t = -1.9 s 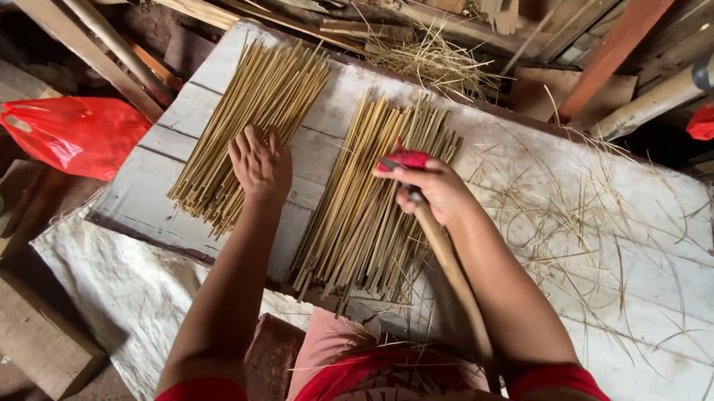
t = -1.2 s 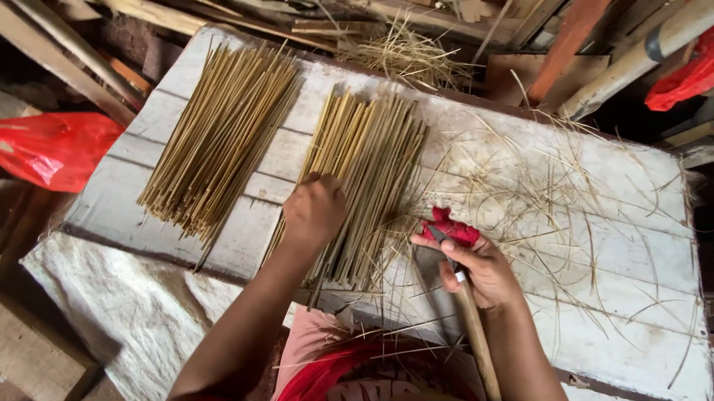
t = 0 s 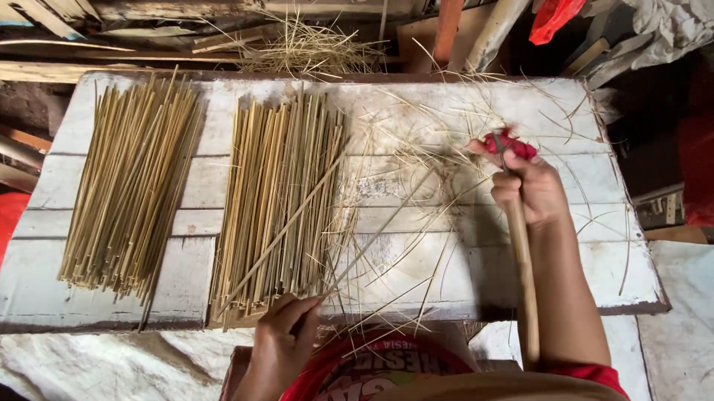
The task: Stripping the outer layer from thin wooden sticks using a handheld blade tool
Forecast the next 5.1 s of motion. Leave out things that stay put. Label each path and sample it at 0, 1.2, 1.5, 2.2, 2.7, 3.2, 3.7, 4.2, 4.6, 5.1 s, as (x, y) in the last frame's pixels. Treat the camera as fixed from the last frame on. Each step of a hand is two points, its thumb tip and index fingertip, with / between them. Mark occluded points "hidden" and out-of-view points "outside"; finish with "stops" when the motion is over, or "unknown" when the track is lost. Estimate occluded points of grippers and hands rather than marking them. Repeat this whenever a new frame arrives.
long wooden-handled knife: (521, 247) (509, 242) (414, 286) (482, 233) (446, 254) (420, 281) (397, 299) (385, 302) stops
thin bamboo stick: (368, 245) (369, 230) (362, 228) (365, 242) (363, 225) (364, 226) (347, 249) (333, 255) (345, 242) (331, 271)
left hand: (312, 310)/(320, 305) (320, 301)/(331, 299) (326, 294)/(338, 296) (316, 317)/(328, 306) (315, 295)/(327, 286) (318, 297)/(325, 286) (317, 293)/(321, 286) (316, 282)/(316, 274) (314, 286)/(315, 279) (320, 284)/(325, 279)
right hand: (509, 155)/(474, 150) (480, 153)/(465, 135) (356, 235)/(343, 231) (438, 137)/(422, 130) (394, 192)/(386, 177) (365, 230)/(355, 216) (344, 258)/(335, 251) (342, 262)/(334, 264) (344, 262)/(340, 260) (344, 270)/(326, 266)

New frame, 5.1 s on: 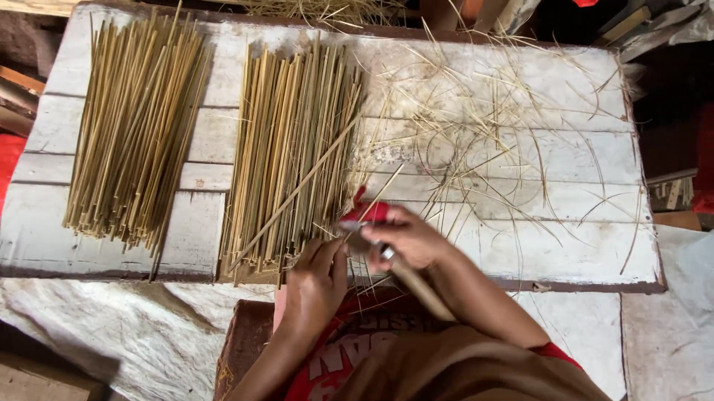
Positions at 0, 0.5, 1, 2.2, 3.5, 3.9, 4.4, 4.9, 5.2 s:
long wooden-handled knife: (404, 272) (453, 257) (451, 265) (476, 261) (498, 217) (466, 239) (474, 221) (469, 220) (418, 279)
thin bamboo stick: (348, 235) (355, 241) (354, 252) (269, 144) (355, 236) (355, 247) (358, 237) (363, 234) (355, 254)
left hand: (337, 248)/(342, 243) (344, 259)/(351, 252) (347, 265)/(353, 271) (292, 170)/(311, 167) (339, 259)/(344, 251) (347, 265)/(354, 262) (344, 264)/(354, 258) (356, 256)/(360, 242) (354, 260)/(366, 249)
right hand: (364, 235)/(344, 230) (409, 210)/(396, 196) (410, 202)/(399, 183) (460, 197)/(449, 179) (470, 126)/(452, 117) (421, 165)/(404, 157) (437, 146)/(419, 142) (427, 146)/(418, 146) (376, 240)/(350, 225)

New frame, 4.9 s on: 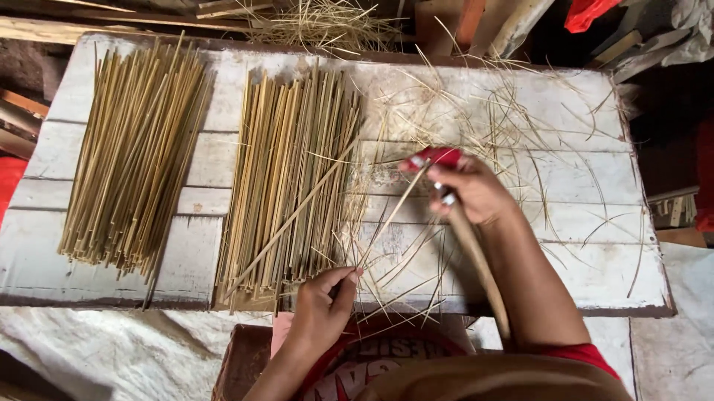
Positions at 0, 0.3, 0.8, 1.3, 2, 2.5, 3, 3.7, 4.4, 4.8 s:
long wooden-handled knife: (471, 245) (420, 306) (423, 301) (416, 305) (468, 279) (494, 261) (458, 284) (426, 304) (479, 284) (434, 296)
thin bamboo stick: (364, 258) (356, 279) (363, 261) (356, 273) (350, 268) (350, 268) (348, 267) (352, 278) (373, 257) (408, 208)
left hand: (356, 281)/(360, 267) (354, 285)/(366, 274) (352, 286)/(360, 276) (351, 269)/(353, 266) (343, 280)/(346, 280) (342, 277)/(343, 281) (340, 274)/(340, 276) (358, 275)/(363, 266) (339, 296)/(344, 295) (335, 290)/(343, 287)
right hand: (427, 170)/(418, 170) (376, 265)/(350, 249) (380, 257)/(360, 240) (373, 264)/(365, 258) (422, 214)/(407, 206) (462, 180)/(452, 180) (416, 222)/(406, 211) (388, 265)/(367, 224) (439, 215)/(428, 205) (391, 250)/(376, 237)

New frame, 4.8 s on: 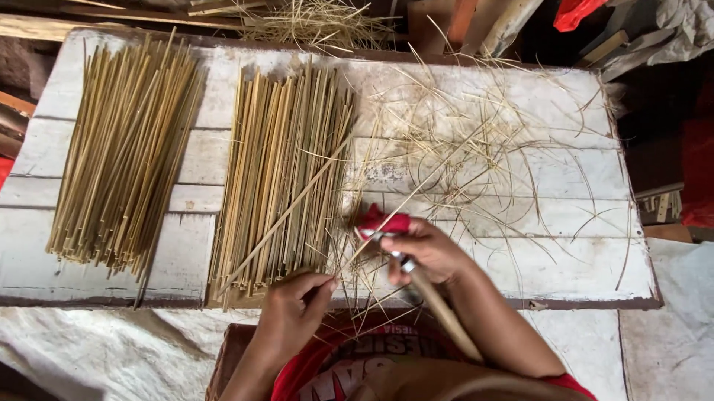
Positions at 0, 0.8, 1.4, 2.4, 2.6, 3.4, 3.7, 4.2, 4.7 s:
long wooden-handled knife: (428, 292) (488, 263) (413, 230) (410, 253) (443, 284) (477, 263) (473, 264) (519, 247) (421, 287)
thin bamboo stick: (402, 205) (334, 280) (175, 178) stops
thin bamboo stick: (284, 216) (284, 216) (284, 216) (284, 217) (285, 213) (381, 226) (386, 224) (377, 224) (366, 219)
left hand: (330, 288)/(337, 284) (271, 342)/(271, 344) (152, 266)/(149, 268) (262, 254)/(260, 248) (254, 251)/(255, 249) (327, 288)/(332, 282) (339, 285)/(347, 274) (324, 294)/(334, 281) (331, 278)/(335, 272)
right hand: (385, 247)/(370, 234) (460, 186)/(447, 175) (350, 144)/(334, 133) (359, 190)/(344, 176) (416, 219)/(404, 209) (431, 184)/(415, 177) (440, 176)/(424, 170) (494, 147)/(484, 133) (377, 230)/(376, 240)

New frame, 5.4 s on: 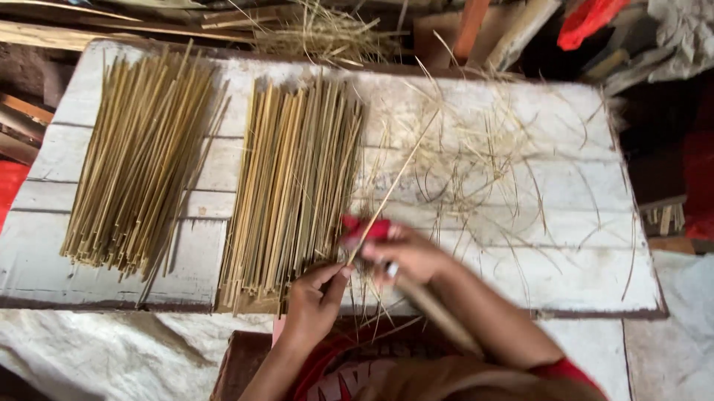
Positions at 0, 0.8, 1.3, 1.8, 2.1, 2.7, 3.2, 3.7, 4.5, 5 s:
long wooden-handled knife: (417, 294) (477, 241) (439, 278) (428, 287) (517, 242) (462, 269) (476, 259) (470, 266) (404, 294) (437, 282)
thin bamboo stick: (383, 206) (384, 217) (382, 220) (378, 227) (369, 226) (377, 240) (376, 239) (385, 229) (309, 296) (349, 272)
left hand: (346, 275)/(354, 264) (343, 285)/(349, 276) (343, 284)/(348, 280) (338, 292)/(342, 287) (321, 296)/(324, 294) (336, 285)/(335, 280) (324, 291)/(324, 287) (324, 279)/(320, 277) (340, 265)/(343, 252) (349, 281)/(355, 274)
right hand: (362, 254)/(343, 224) (420, 173)/(414, 153) (387, 232)/(364, 209) (383, 241)/(362, 222) (490, 151)/(480, 130) (426, 193)/(425, 184) (442, 193)/(438, 193) (439, 196)/(432, 215) (363, 255)/(350, 243) (404, 225)/(408, 229)

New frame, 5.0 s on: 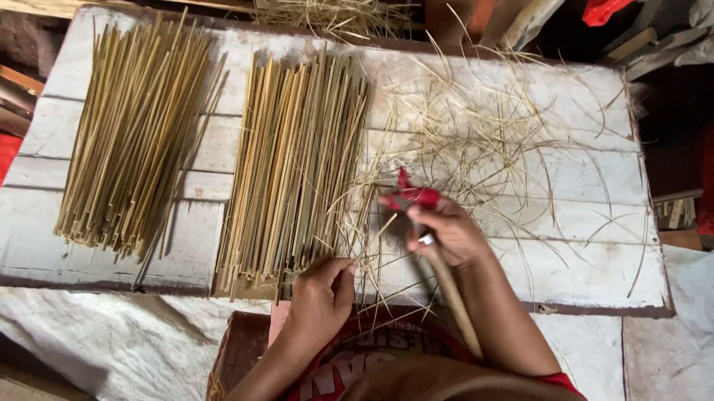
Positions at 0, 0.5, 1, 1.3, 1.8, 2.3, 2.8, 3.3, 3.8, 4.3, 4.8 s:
long wooden-handled knife: (443, 275) (432, 293) (464, 274) (478, 283) (447, 277) (458, 280) (470, 251) (403, 300) (400, 294) (411, 284) (417, 280)
thin bamboo stick: (351, 263) (358, 265) (307, 219) (255, 161) (352, 230) (360, 246) (356, 250) (355, 252) (347, 259) (351, 245) (351, 245)
left hand: (351, 270)/(357, 264) (361, 267)/(368, 264) (298, 178)/(326, 173) (255, 162)/(274, 142) (303, 258)/(309, 252) (340, 278)/(332, 249) (343, 271)/(348, 257) (340, 271)/(350, 267) (335, 274)/(346, 267) (339, 264)/(345, 243) (340, 271)/(347, 255)
right hand: (410, 215)/(415, 219) (395, 246)/(374, 233) (444, 207)/(437, 190) (459, 219)/(456, 203) (424, 215)/(398, 187) (429, 216)/(412, 194) (435, 172)/(434, 170) (363, 263)/(346, 255) (365, 251)/(345, 222) (362, 240)/(351, 228) (364, 233)/(352, 214)

